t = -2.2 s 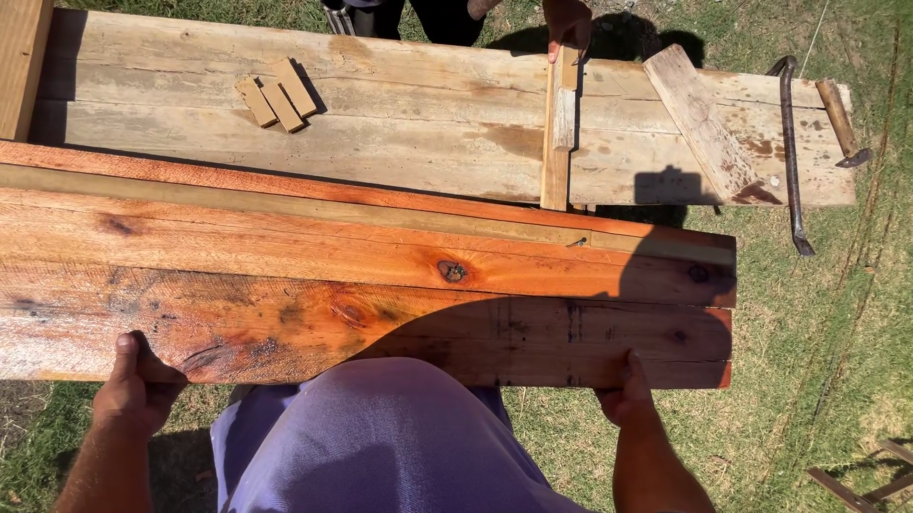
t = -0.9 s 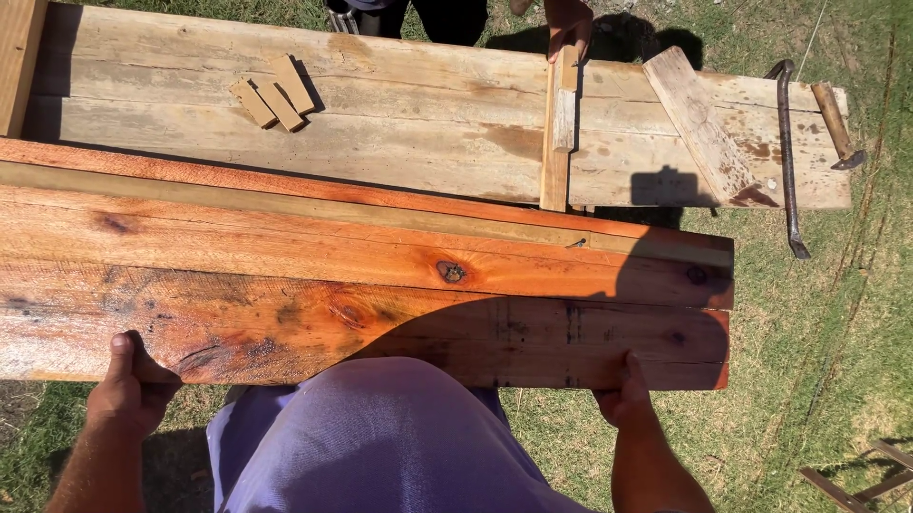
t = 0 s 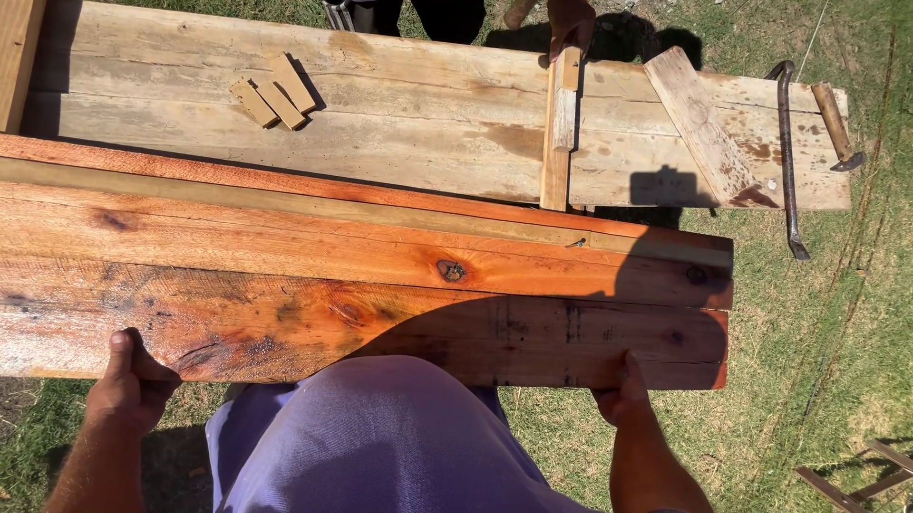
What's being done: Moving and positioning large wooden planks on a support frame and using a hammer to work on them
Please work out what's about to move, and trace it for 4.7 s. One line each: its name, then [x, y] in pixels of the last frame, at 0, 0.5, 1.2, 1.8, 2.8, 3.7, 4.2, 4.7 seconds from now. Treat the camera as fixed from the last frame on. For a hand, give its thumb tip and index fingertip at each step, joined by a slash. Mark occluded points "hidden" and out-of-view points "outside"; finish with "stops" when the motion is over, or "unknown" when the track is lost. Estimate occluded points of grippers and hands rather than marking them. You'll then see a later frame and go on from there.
large reddish varnished wooden plank panel: [348, 274] [348, 273] [351, 273] [349, 273] [345, 271] [191, 265] [154, 248] [126, 262]
left hand: [118, 330]/[143, 352] [119, 329]/[143, 351] [121, 329]/[140, 348] [123, 329]/[147, 350] [127, 328]/[157, 352] [167, 322]/[189, 345] [182, 338]/[197, 345] [192, 358]/[212, 352]

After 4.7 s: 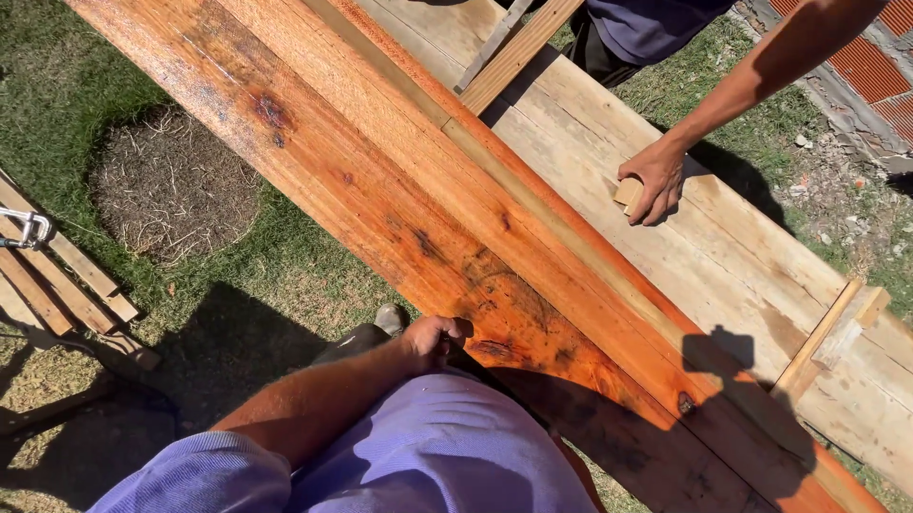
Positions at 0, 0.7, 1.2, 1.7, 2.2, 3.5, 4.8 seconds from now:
large reddish varnished wooden plank panel: [456, 235] [491, 249] [484, 244] [425, 206] [390, 179] stops
left hand: [457, 335]/[464, 336] [428, 348]/[451, 340] [402, 330]/[409, 329] [240, 173]/[243, 175] [270, 156]/[273, 167] [271, 157]/[278, 165] [272, 162]/[280, 169]

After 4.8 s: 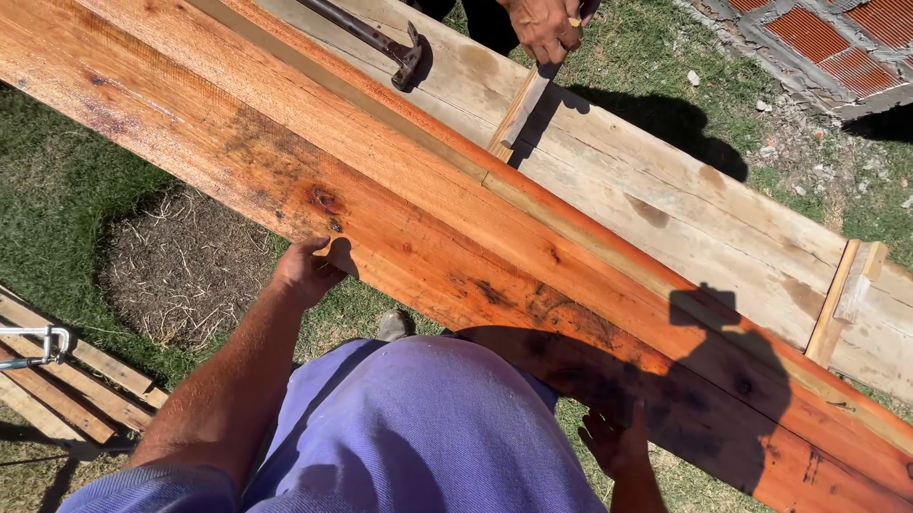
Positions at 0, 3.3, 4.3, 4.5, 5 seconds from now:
large reddish varnished wooden plank panel: [435, 239] [431, 221] [431, 221] [431, 221] [454, 237]
left hand: [325, 241]/[329, 245] [358, 371]/[348, 382] [291, 272]/[293, 289] [290, 236]/[300, 255] [327, 221]/[328, 230]

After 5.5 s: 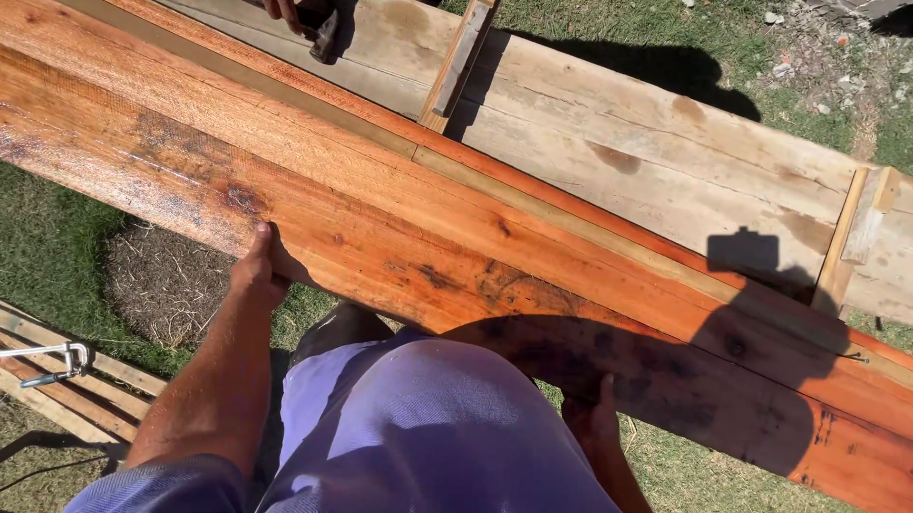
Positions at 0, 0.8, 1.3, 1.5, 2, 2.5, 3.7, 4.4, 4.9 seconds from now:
large reddish varnished wooden plank panel: [399, 225] [430, 276] [424, 282] [421, 281] [382, 261] [382, 263] stops
left hand: [265, 225]/[267, 249] [248, 254]/[252, 267] [251, 259]/[253, 272] [252, 258]/[257, 275] [255, 261]/[263, 278] [257, 267]/[267, 283] [269, 277]/[267, 293] stops
right hand: [609, 375]/[580, 371] [584, 403]/[566, 399] [582, 411]/[560, 406] [586, 414]/[561, 412] [603, 418]/[584, 401] [593, 409]/[577, 402] stops

